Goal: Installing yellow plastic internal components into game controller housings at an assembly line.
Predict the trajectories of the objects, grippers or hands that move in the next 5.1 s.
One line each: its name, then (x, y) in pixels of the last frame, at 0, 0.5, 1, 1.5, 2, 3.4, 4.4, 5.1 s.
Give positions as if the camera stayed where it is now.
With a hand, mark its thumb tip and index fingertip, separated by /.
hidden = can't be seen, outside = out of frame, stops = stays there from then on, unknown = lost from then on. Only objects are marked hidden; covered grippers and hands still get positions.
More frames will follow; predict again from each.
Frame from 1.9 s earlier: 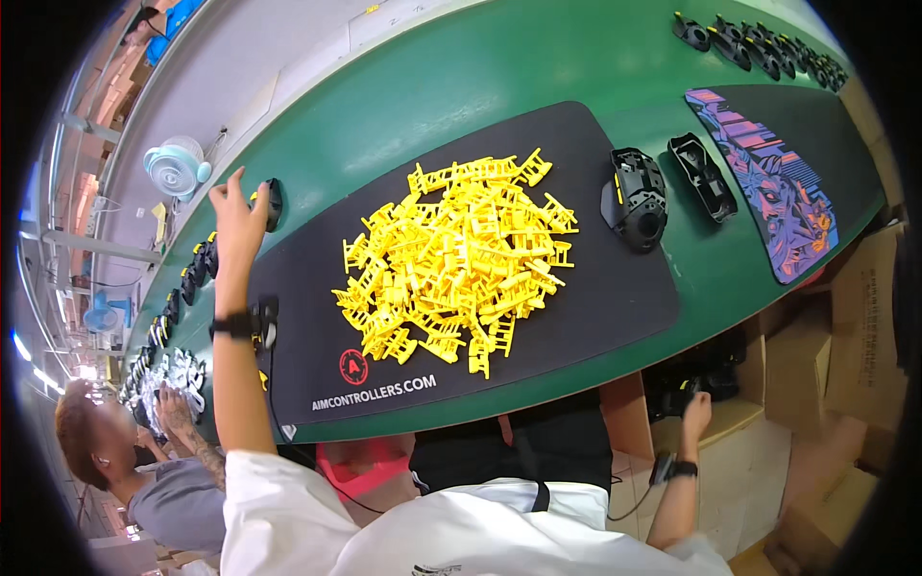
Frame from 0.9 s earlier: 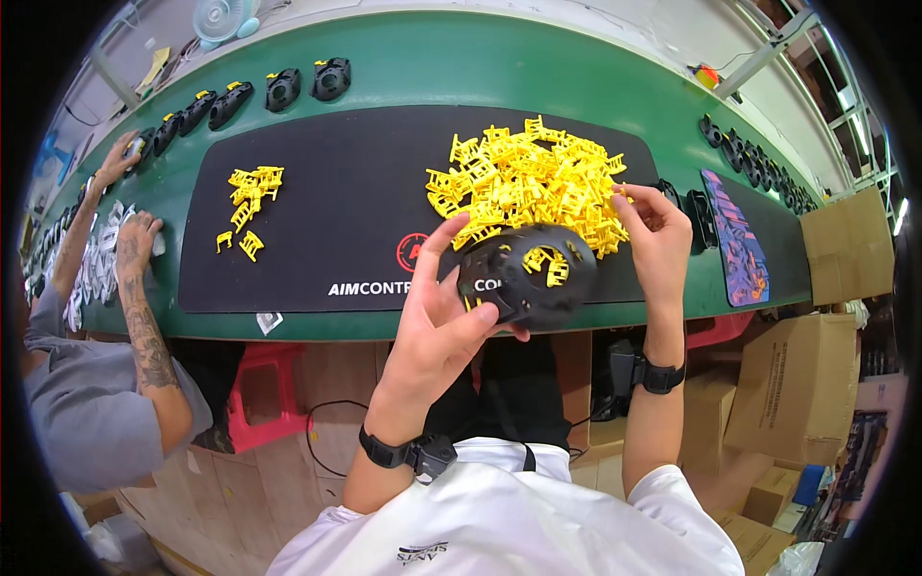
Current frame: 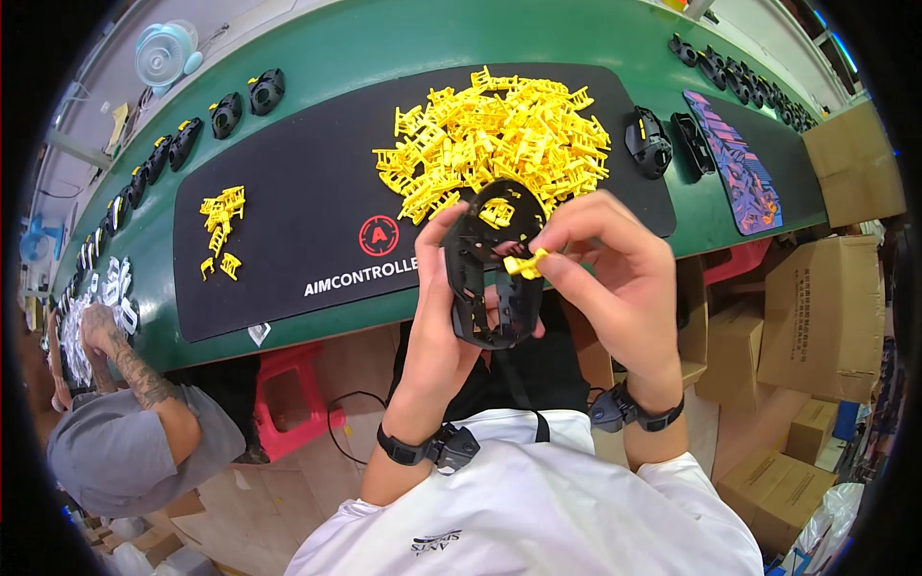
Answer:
black controller housing: (496, 265) (525, 312) (519, 307) (515, 298) (518, 310) (287, 131) (269, 95) (269, 95)
black controller housing: hidden hidden hidden hidden hidden hidden (715, 327) (461, 279)
yellow plastic insert: (524, 265) (523, 293) (516, 284) (526, 275) (527, 303) (314, 140) hidden hidden
left hand: (428, 250)/(473, 217) (463, 253)/(527, 263) (424, 291)/(518, 266) (498, 314)/(480, 219) (446, 260)/(513, 230) (285, 123)/(302, 98) (439, 178)/(449, 159) (412, 266)/(483, 212)
right hand: (548, 261)/(542, 245) (554, 286)/(542, 270) (546, 284)/(535, 269) (546, 278)/(544, 259) (530, 307)/(527, 284) (641, 305)/(633, 306) (714, 354)/(713, 353) (588, 192)/(583, 174)

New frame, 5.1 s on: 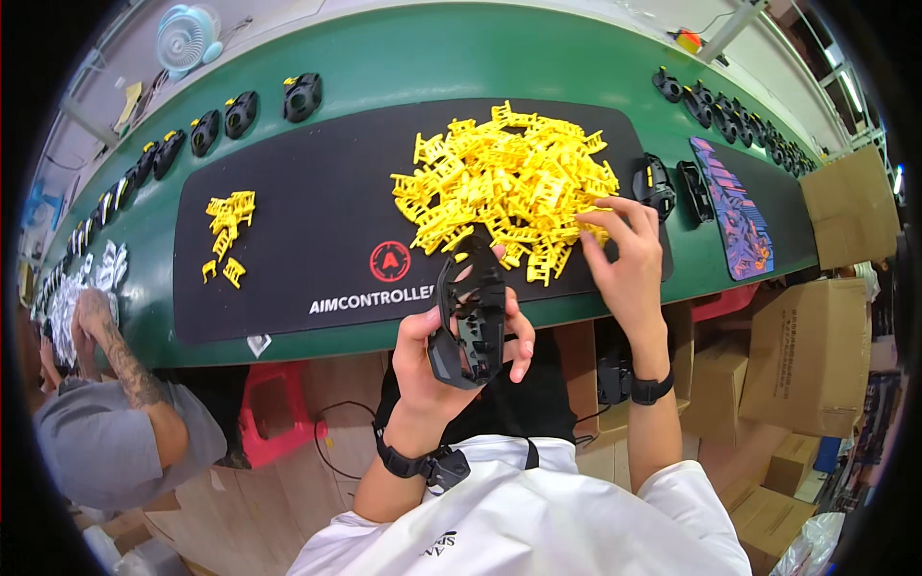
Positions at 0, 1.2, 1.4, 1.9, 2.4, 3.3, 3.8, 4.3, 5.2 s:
black controller housing: (470, 314) (516, 321) (519, 321) (515, 322) (501, 319) (474, 369) (389, 297) (291, 87) (270, 104)
yellow plastic insert: (595, 228) (540, 294) (528, 304) (523, 301) (511, 303) (505, 339) (387, 297) hidden hidden
left hand: (425, 299)/(494, 250) (425, 309)/(503, 268) (523, 374)/(506, 276) (519, 359)/(516, 304) (493, 341)/(501, 273) (434, 317)/(503, 316) (331, 253)/(379, 218) (300, 101)/(283, 79) (546, 344)/(560, 284)
right hand: (593, 235)/(589, 218) (551, 302)/(553, 275) (538, 314)/(534, 299) (543, 303)/(539, 283) (543, 305)/(536, 289) (499, 431)/(502, 387) (534, 428)/(535, 388) (600, 370)/(617, 360) (650, 406)/(641, 368)

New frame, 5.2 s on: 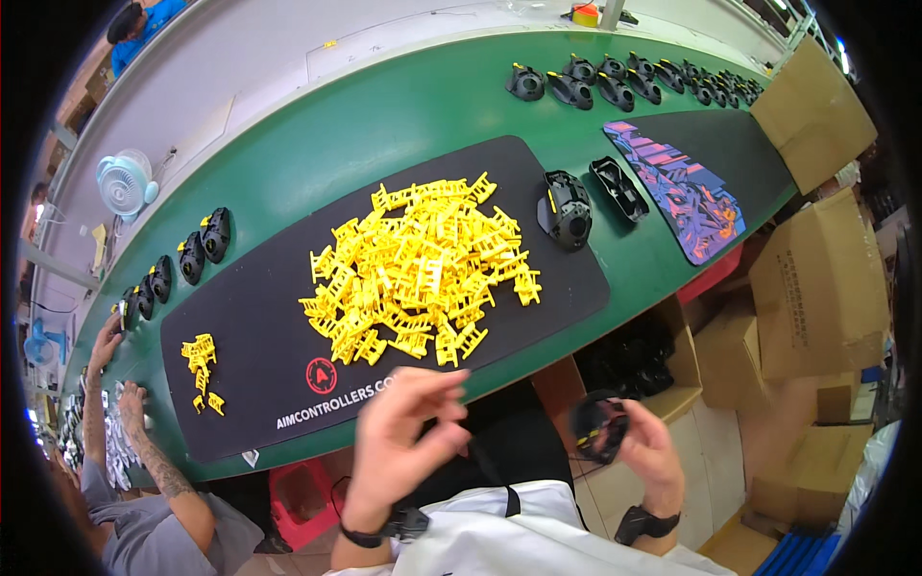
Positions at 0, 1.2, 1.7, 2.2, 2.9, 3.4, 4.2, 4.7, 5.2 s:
black controller housing: (599, 426) (451, 407) (420, 407) (410, 408) (416, 421) (421, 432) (421, 433) (423, 434) (419, 464)
yellow plastic insert: hidden hidden hidden (449, 365) (399, 424) (399, 433) (405, 430) (409, 438) (414, 456)
left hand: (456, 427)/(452, 370) (397, 412)/(430, 352) (333, 401)/(405, 353) (343, 420)/(379, 358) (370, 485)/(383, 378) (349, 483)/(377, 376) (324, 436)/(376, 367) (334, 420)/(400, 374) (361, 428)/(431, 420)
right hand: (619, 439)/(605, 400) (539, 275)/(533, 247) (465, 230)/(463, 216) (461, 353)/(451, 334) (415, 422)/(404, 405) (414, 423)/(399, 414) (413, 426)/(398, 404) (409, 442)/(417, 424) (437, 517)/(416, 497)

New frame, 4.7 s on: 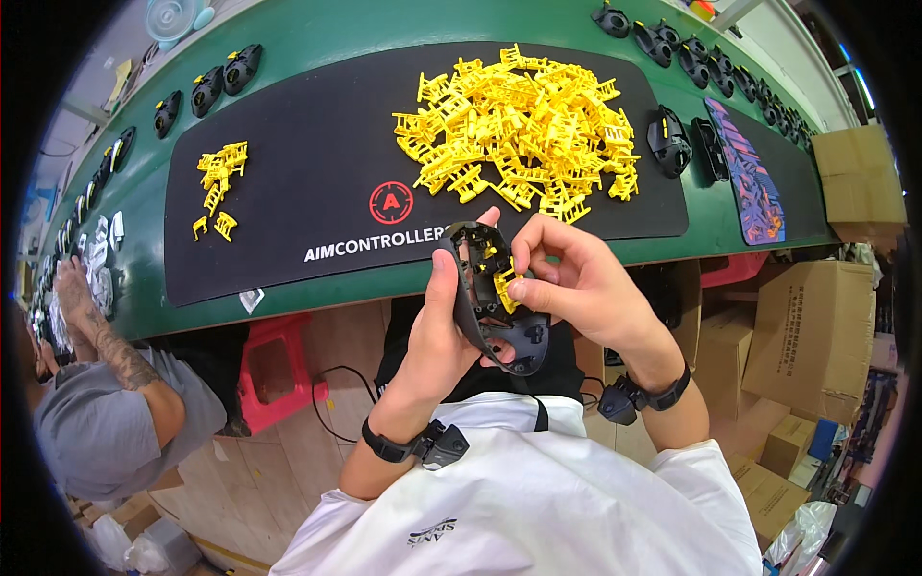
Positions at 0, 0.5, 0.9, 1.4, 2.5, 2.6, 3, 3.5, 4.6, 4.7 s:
black controller housing: (497, 298) (479, 333) (456, 289) (295, 61) outside stops
black controller housing: (612, 20) (612, 20) (612, 20) (612, 20) outside outside outside outside outside outside
yellow plastic insert: (507, 288) (501, 314) (483, 293) hidden hidden hidden hidden hidden hidden hidden
yellow plastic insert: hidden hidden hidden (513, 58) outside outside outside outside hidden hidden
left hand: (427, 241)/(496, 220) (435, 270)/(522, 278) (401, 246)/(466, 200) (319, 50)/(290, 32) outside outside outside outside outside outside
right hand: (508, 292)/(521, 273) (505, 397)/(504, 362) (497, 360)/(489, 273) (516, 58)/(521, 47) outside outside outside outside (513, 14)/outside (519, 29)/(531, 13)

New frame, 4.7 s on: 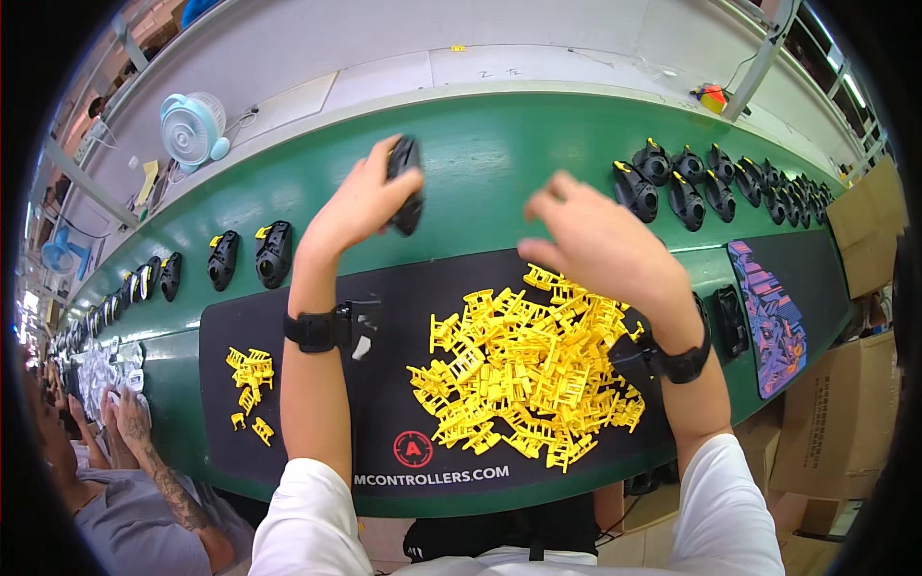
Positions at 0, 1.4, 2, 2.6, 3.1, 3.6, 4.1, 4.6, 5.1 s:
black controller housing: (403, 184) hidden (305, 240) stops
black controller housing: (635, 192) (617, 185) (511, 141) (573, 157) (564, 154) (550, 174) (504, 172) (453, 203) (375, 227)
yellow plastic insert: hidden (607, 206) (610, 128) (560, 153) (559, 148) (542, 189) (514, 184) hidden hidden
left hand: (419, 172)/(402, 159) (439, 179)/(431, 163) (467, 135)/(494, 117) (570, 208)/(528, 113) (577, 209)/(536, 118) (469, 113)/(511, 102) (423, 77)/(535, 117) (468, 127)/(516, 182) (410, 218)/(367, 192)
right hand: (533, 248)/(545, 217) (618, 219)/(619, 207) (604, 147)/(599, 134) (588, 159)/(581, 134) (580, 150)/(582, 133) (559, 179)/(553, 159) (527, 236)/(543, 184) (512, 242)/(518, 201) (494, 320)/(486, 303)

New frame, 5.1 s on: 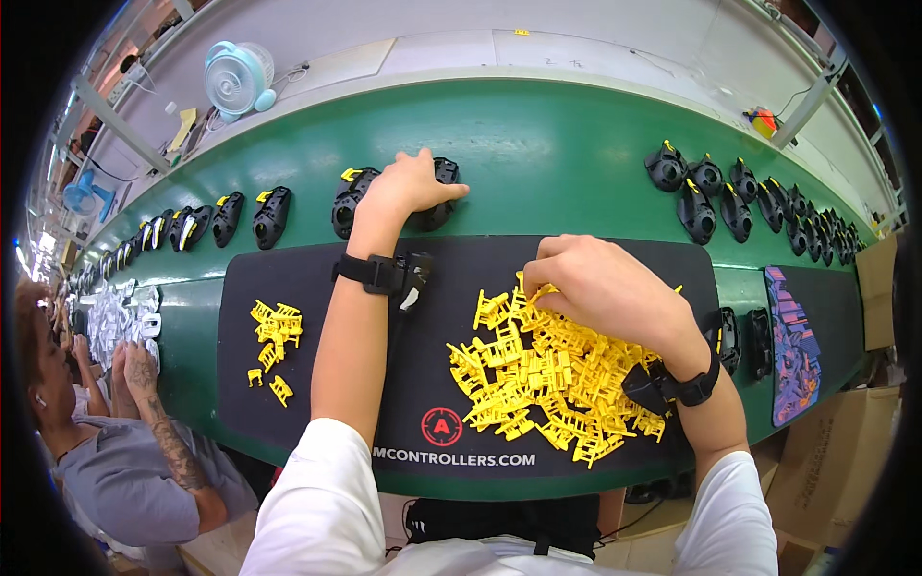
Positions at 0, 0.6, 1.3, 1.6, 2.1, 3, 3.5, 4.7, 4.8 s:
black controller housing: (435, 194) (455, 189) stops
black controller housing: (696, 212) (689, 221) (650, 179) (592, 142) (679, 149) (669, 166) (649, 169) (498, 167) (455, 183)
yellow plastic insert: (539, 295) (668, 211) (670, 187) (687, 127) (659, 137) (655, 150) (641, 166) hidden hidden
left hand: (463, 191)/(419, 159) (488, 147)/(470, 110) (607, 152)/(607, 129) (544, 121)/(567, 122) (654, 211)/(642, 115) (638, 205)/(623, 93) (594, 140)/(603, 84) (505, 151)/(487, 143) (471, 172)/(438, 138)
right hand: (543, 306)/(537, 287) (677, 209)/(677, 205) (689, 189)/(668, 187) (706, 128)/(685, 112) (672, 146)/(673, 133) (674, 151)/(675, 135) (659, 162)/(651, 139) (608, 246)/(599, 216) (609, 279)/(600, 257)

